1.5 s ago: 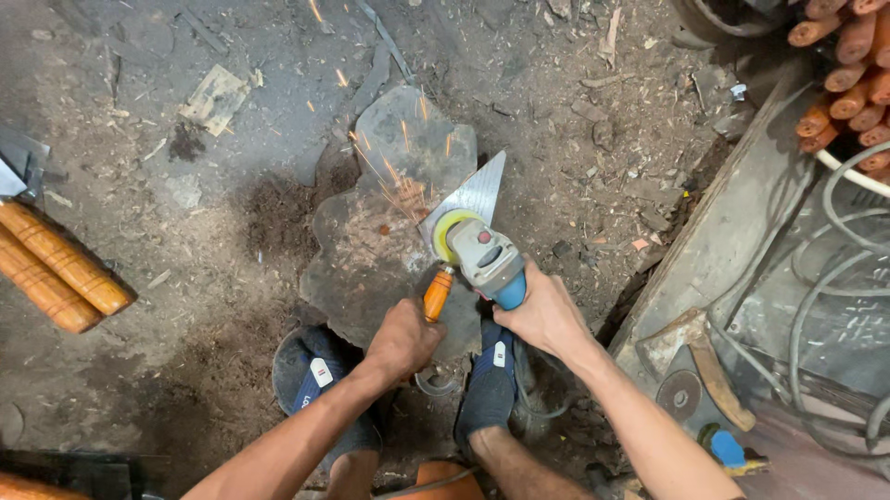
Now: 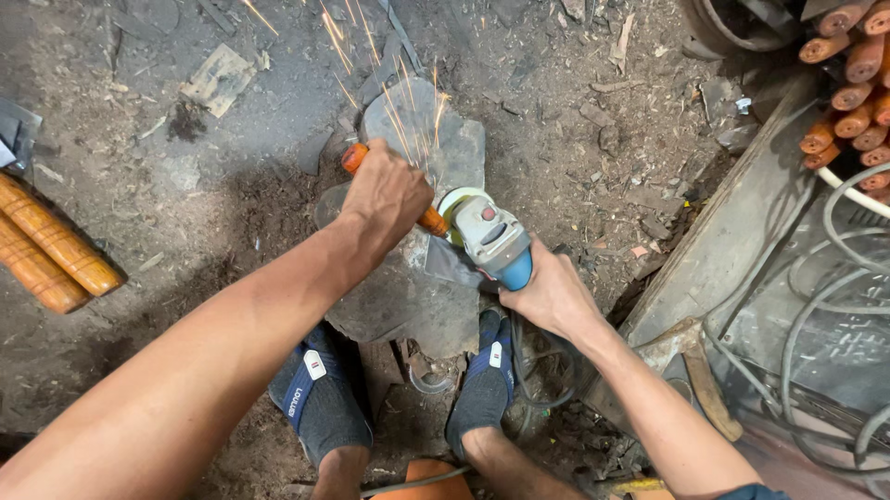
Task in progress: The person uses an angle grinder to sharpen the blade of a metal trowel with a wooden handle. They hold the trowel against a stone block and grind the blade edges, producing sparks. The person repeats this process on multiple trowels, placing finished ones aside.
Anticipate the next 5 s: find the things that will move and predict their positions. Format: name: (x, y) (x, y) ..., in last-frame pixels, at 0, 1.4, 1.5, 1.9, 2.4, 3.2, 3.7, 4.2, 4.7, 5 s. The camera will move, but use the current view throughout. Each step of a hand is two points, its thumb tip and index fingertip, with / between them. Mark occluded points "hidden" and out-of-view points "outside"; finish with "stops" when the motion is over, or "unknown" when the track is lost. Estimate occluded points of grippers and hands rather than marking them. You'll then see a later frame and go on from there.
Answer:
pointed trowel with wooden handle: (432, 222) (434, 227) (434, 227) (422, 269) (412, 283) stops
blue and grey angle grinder: (496, 244) (509, 255) (507, 257) (533, 261) (486, 279) (461, 274) (554, 249) (480, 267) (501, 259) (477, 262)
left hand: (399, 204)/(386, 205) (395, 211)/(389, 221) (392, 213)/(388, 223) (370, 304)/(369, 291) (354, 329)/(355, 317) (359, 331)/(357, 319) (360, 325)/(362, 319) (363, 328)/(365, 321) stops
right hand: (508, 299)/(521, 235) (512, 304)/(550, 245) (508, 306)/(543, 247) (519, 305)/(546, 264) (487, 327)/(515, 276) (471, 322)/(499, 255) (534, 295)/(562, 263) (479, 317)/(502, 266) (493, 310)/(516, 275) (472, 315)/(497, 264)

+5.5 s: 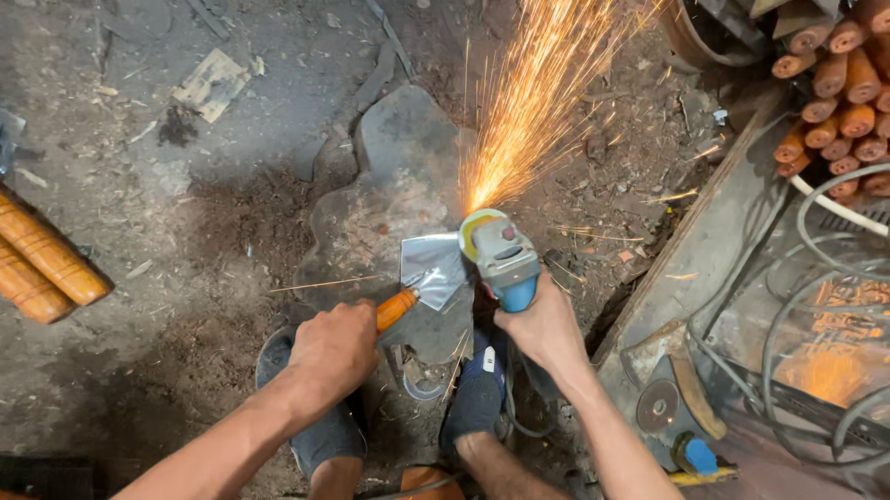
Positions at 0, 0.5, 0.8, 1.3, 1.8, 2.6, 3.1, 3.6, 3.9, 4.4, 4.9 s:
pointed trowel with wooden handle: (413, 292) (410, 293) (410, 292) (400, 261) (401, 258) (398, 260) (400, 260) (399, 259) (400, 264) (403, 267) (400, 274)
blue and grey angle grinder: (508, 265) (484, 270) (508, 261) (552, 258) (471, 311) (489, 293) (525, 274) (533, 270) (525, 268) (508, 278) (486, 286)
left hand: (364, 343)/(361, 326) (361, 348)/(355, 329) (357, 352)/(354, 326) (312, 292)/(322, 267) (326, 276)/(328, 263) (319, 286)/(325, 267) (322, 285)/(326, 268) (316, 292)/(326, 271) (330, 291)/(333, 271) (333, 294)/(335, 278) (333, 305)/(335, 286)
right hand: (501, 313)/(522, 274) (480, 321)/(503, 278) (503, 311)/(527, 265) (537, 305)/(557, 279) (478, 361)/(486, 313) (489, 345)/(501, 301) (514, 318)/(534, 285) (522, 315)/(543, 280) (515, 315)/(534, 286) (501, 324)/(519, 282) (486, 335)/(508, 283)

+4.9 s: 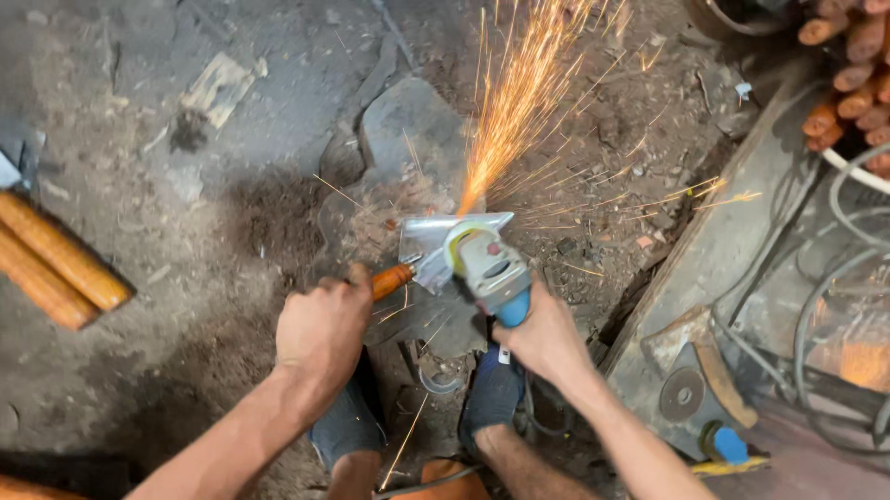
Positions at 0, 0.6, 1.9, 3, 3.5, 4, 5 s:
pointed trowel with wooden handle: (410, 269) (412, 269) (408, 276) (407, 260) (405, 258) (405, 252) (396, 234)
blue and grey angle grinder: (498, 278) (499, 272) (517, 256) (524, 245) (510, 230) (504, 255) (537, 268)
left hand: (345, 302)/(346, 283) (345, 307)/(348, 293) (346, 313)/(347, 301) (336, 301)/(339, 284) (340, 298)/(341, 283) (350, 285)/(348, 268) (369, 257)/(337, 241)
right hand: (499, 327)/(521, 275) (500, 321)/(525, 268) (514, 305)/(541, 257) (518, 298)/(542, 257) (504, 280)/(531, 238) (497, 305)/(516, 251) (516, 317)/(530, 290)

